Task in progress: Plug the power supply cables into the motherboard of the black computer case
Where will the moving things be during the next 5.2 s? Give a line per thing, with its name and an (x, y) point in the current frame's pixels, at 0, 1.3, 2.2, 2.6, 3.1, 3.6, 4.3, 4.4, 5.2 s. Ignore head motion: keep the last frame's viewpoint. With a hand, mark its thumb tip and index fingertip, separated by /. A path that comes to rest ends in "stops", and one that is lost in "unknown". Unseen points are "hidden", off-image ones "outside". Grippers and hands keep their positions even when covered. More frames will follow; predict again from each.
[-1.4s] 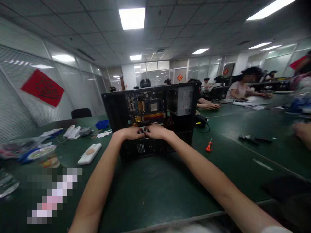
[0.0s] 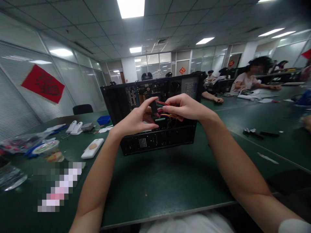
multicolored power cable bundle with connector: (162, 111) (149, 111) (155, 110) (152, 116) (152, 120) (154, 123) (157, 121) stops
left hand: (158, 125)/(161, 99) (149, 117)/(152, 100) (148, 109)/(149, 104) (147, 113)/(146, 112) (148, 117)/(148, 113) (150, 123)/(152, 121) (149, 119)/(152, 117) (149, 118)/(151, 117) (154, 121)/(155, 120)
right hand: (161, 111)/(168, 116) (149, 118)/(148, 118) (156, 97)/(155, 111) (153, 108)/(149, 109) (155, 116)/(151, 111) (154, 120)/(153, 119) (162, 115)/(161, 112) (164, 117)/(162, 114) (164, 121)/(162, 120)

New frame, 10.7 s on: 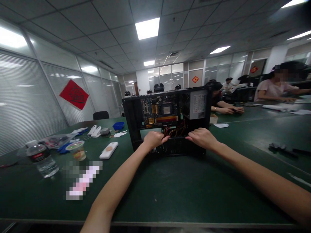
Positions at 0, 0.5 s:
left hand: (169, 137)/(160, 139) (155, 129)/(151, 135)
right hand: (186, 136)/(192, 138) (177, 141)/(184, 143)

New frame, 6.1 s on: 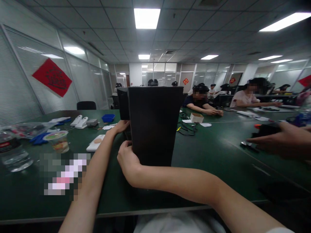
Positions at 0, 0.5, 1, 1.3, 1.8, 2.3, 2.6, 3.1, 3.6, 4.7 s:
black computer case: (150, 133) (155, 125) (156, 117) (157, 116) (157, 116) stops
multicolored power cable bundle with connector: hidden hidden (162, 125) (162, 125) (162, 125) (162, 125) (162, 125) (157, 125) (161, 124) (168, 121)
right hand: (123, 154)/(124, 149) (150, 141)/(148, 138) (165, 131)/(172, 131) (166, 132)/(173, 132) (169, 133)/(176, 131) (170, 135)/(178, 134) (166, 132)/(172, 134) (155, 129)/(152, 129) (158, 123)/(156, 121) (156, 116)/(156, 119)

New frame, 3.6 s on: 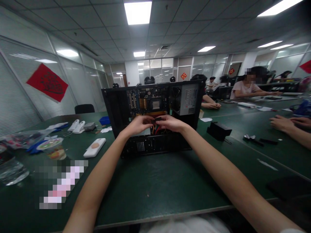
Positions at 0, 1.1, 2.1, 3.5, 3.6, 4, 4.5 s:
multicolored power cable bundle with connector: (155, 126) (162, 123) (166, 136) (161, 130) (162, 130) (162, 129) (158, 127)
left hand: (153, 125)/(155, 121) (154, 119)/(154, 114) (159, 134)/(158, 130) (161, 130)/(160, 119) (161, 130)/(161, 119) (162, 128)/(161, 122) (153, 120)/(157, 116)
right hand: (155, 123)/(153, 121) (151, 116)/(152, 119) (250, 119)/(238, 121) (166, 124)/(165, 128) (166, 123)/(165, 128) (163, 124)/(163, 128) (158, 118)/(158, 124)

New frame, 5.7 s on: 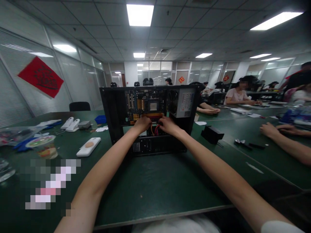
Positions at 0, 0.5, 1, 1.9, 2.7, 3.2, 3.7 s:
right hand: (160, 125)/(158, 123) (159, 127)/(158, 125) (156, 125)/(155, 124) (154, 124)/(152, 122) (159, 123)/(156, 125) (169, 130)/(169, 129) (175, 136)/(180, 138)

